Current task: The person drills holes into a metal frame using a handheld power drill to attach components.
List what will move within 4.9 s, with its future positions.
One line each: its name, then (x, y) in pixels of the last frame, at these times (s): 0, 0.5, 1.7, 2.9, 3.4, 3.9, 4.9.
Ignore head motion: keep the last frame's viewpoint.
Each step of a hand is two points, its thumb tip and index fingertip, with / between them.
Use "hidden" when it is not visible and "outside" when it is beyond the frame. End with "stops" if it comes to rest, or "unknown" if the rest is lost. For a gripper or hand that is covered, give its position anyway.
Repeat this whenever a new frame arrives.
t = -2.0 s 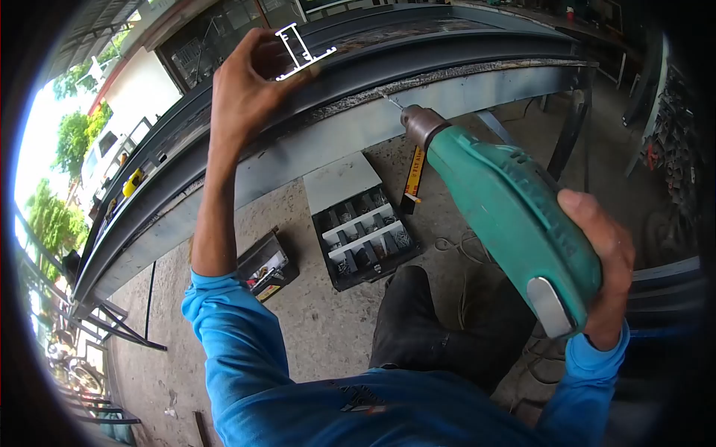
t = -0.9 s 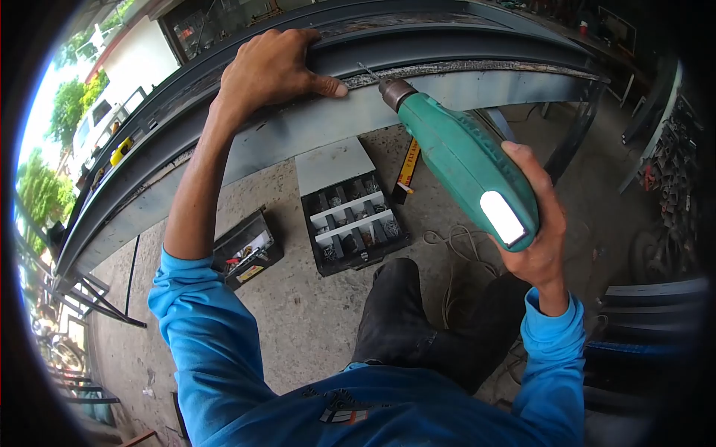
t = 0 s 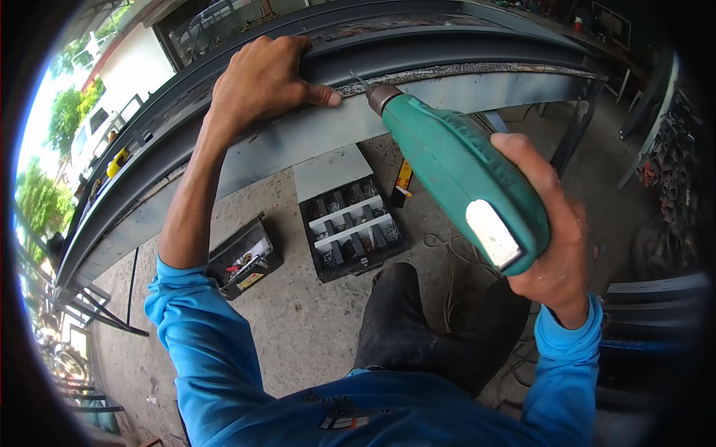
green power drill: (464, 177) (437, 195) (424, 197) (455, 187) (478, 150) (495, 121) (422, 162)
left hand: (337, 107)/(295, 49) (335, 107)/(299, 51) (331, 105)/(305, 56) (340, 105)/(298, 59) (336, 106)/(299, 66) (339, 104)/(303, 64) (331, 113)/(297, 66)
right hand: (492, 212)/(502, 132) (469, 235)/(473, 162) (452, 246)/(456, 179) (487, 219)/(488, 143) (508, 204)/(512, 110) (549, 202)/(516, 78) (460, 211)/(442, 138)

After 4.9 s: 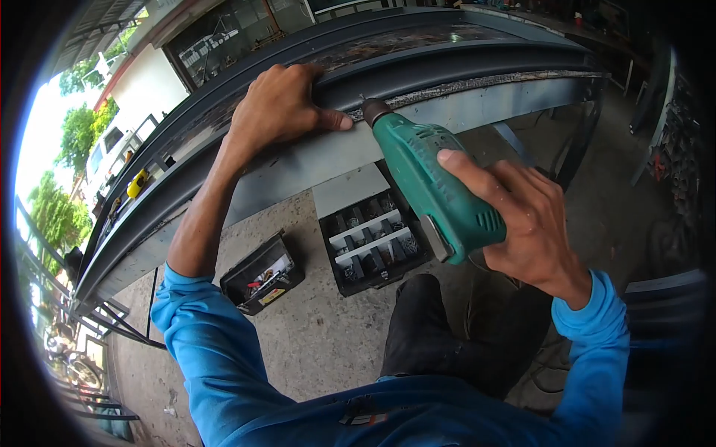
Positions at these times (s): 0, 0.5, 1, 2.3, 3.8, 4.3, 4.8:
green power drill: (433, 181) (435, 165) (439, 164) (465, 163) (524, 205) hidden hidden
left hand: (346, 136)/(311, 92) (356, 126)/(315, 80) (351, 123)/(313, 93) (351, 125)/(311, 90) (350, 120)/(314, 89) (289, 131)/(281, 112) (240, 171)/(244, 148)
right hand: (471, 224)/(449, 159) (482, 200)/(460, 131) (487, 201)/(465, 130) (499, 200)/(508, 110) (559, 244)/(569, 198) unknown

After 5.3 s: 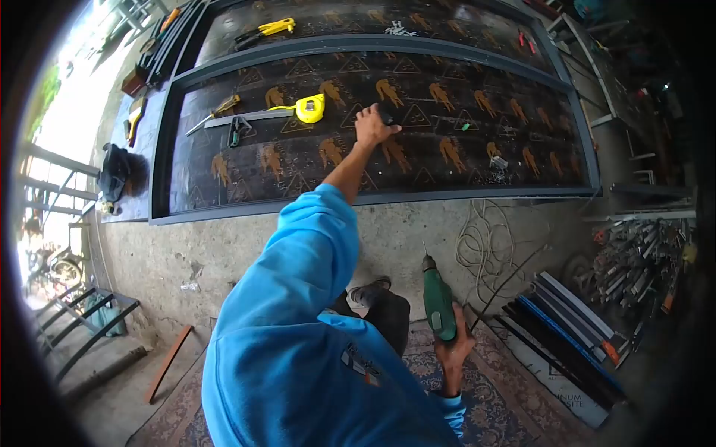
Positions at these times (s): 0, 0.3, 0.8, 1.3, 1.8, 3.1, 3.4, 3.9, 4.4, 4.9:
green power drill: (437, 302) (404, 322) (425, 300) (418, 270) (411, 274) (369, 275) (371, 274) (357, 285) (346, 274) (357, 262)
dark grey aluminium profile offcut: (385, 114) (375, 135) (348, 201) (369, 215) (299, 231) (308, 228) (328, 221) (329, 218) (328, 218) (335, 211)
left hand: (396, 128)/(374, 104) (385, 146)/(372, 119) (363, 211)/(359, 181) (372, 211)/(376, 208) (309, 219)/(291, 225) (306, 217)/(316, 224) (324, 216)/(333, 219) (323, 211)/(333, 217) (325, 212)/(330, 220) (326, 209)/(329, 211)
right hand: (443, 328)/(455, 305) (411, 342)/(421, 321) (420, 323)/(439, 303) (403, 284)/(417, 271) (396, 288)/(413, 275) (369, 288)/(383, 286) (371, 287)/(385, 282) (355, 294)/(371, 292) (356, 279)/(357, 282) (358, 276)/(367, 274)

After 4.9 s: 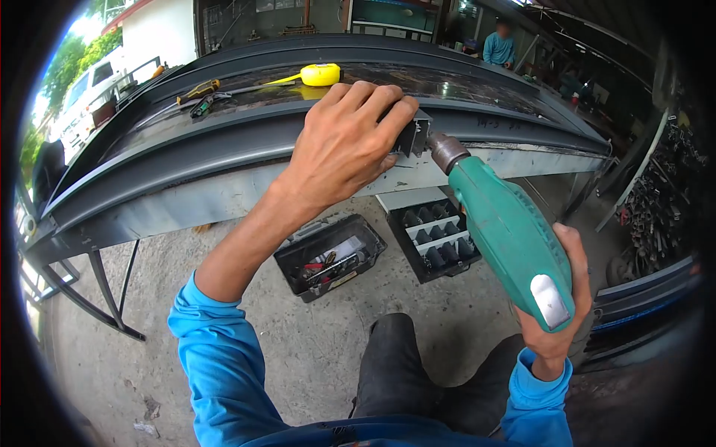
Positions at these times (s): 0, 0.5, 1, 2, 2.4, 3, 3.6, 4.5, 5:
green power drill: (509, 237) (517, 235) (511, 260) (561, 265) (554, 279) (517, 292) (519, 283) (515, 266) (537, 264)
flanged aluminium profile offcut: hidden hidden hidden (547, 126) (531, 126) (442, 132) (404, 118) (390, 115) (409, 117)
dark grey aluminium profile offcut: (415, 135) (423, 132) (394, 130) (318, 83) stops
left hand: (386, 155)/(412, 102) (383, 142)/(400, 100) (378, 149)/(399, 90) (546, 131)/(547, 118) (527, 82)/(516, 39) (463, 176)/(427, 86) (396, 139)/(412, 80) (381, 134)/(389, 87) (391, 124)/(422, 79)
right hand: (516, 292)/(558, 228) (515, 294)/(565, 224) (510, 302)/(559, 257) (554, 294)/(580, 273) (534, 301)/(563, 290) (522, 323)/(544, 296) (524, 322)/(550, 290) (493, 306)/(543, 280) (522, 294)/(558, 271)

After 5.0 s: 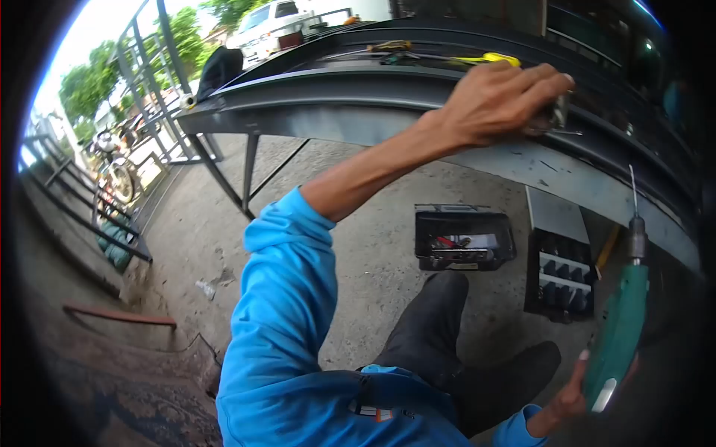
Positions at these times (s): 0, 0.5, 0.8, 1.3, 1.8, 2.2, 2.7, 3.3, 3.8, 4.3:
green power drill: (619, 330) (610, 335) (605, 340) (598, 336) (580, 323) (584, 318) (590, 325) (584, 333) (581, 326) (595, 336)
flanged aluminium profile offcut: (557, 114) (556, 139) (553, 142) (555, 141) (560, 139) (557, 138) (559, 138) (558, 137) (556, 136) (552, 133)
left hand: (544, 118)/(568, 81) (538, 148)/(574, 112) (531, 144)/(575, 115) (535, 148)/(574, 113) (541, 152)/(575, 107) (536, 149)/(571, 104) (542, 149)/(575, 106) (541, 148)/(572, 105) (540, 148)/(574, 106) (535, 144)/(569, 104)
right hand: (590, 354)/(630, 349) (587, 363)/(618, 352) (590, 365)/(614, 358) (584, 381)/(621, 358) (557, 386)/(615, 343) (556, 389)/(618, 342) (562, 404)/(623, 350) (552, 409)/(612, 355) (555, 373)/(610, 345) (567, 367)/(622, 341)

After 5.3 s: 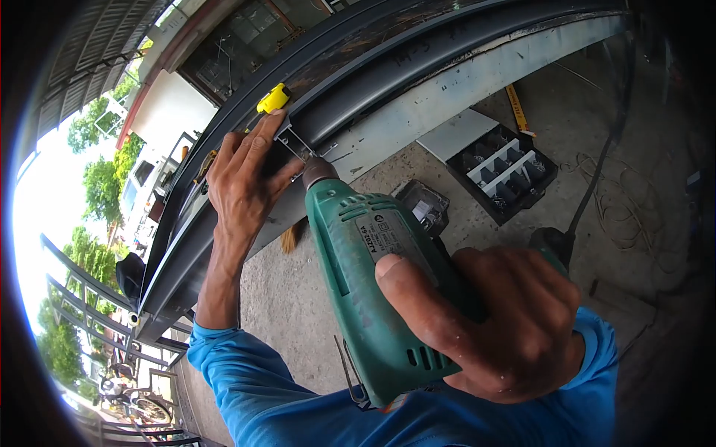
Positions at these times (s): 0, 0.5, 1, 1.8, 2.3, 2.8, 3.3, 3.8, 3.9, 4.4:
green power drill: (380, 285) (368, 277) (368, 274) (357, 268) (351, 270) (344, 265) (341, 263) (342, 259) (339, 259) (386, 326)
right hand: (392, 330)/(394, 268) (388, 324)/(380, 261) (387, 319)/(367, 262) (381, 312)/(359, 257) (376, 320)/(353, 259) (371, 300)/(350, 239) (370, 303)/(340, 242) (371, 297)/(341, 237) (364, 299)/(339, 236) (404, 370)/(449, 325)

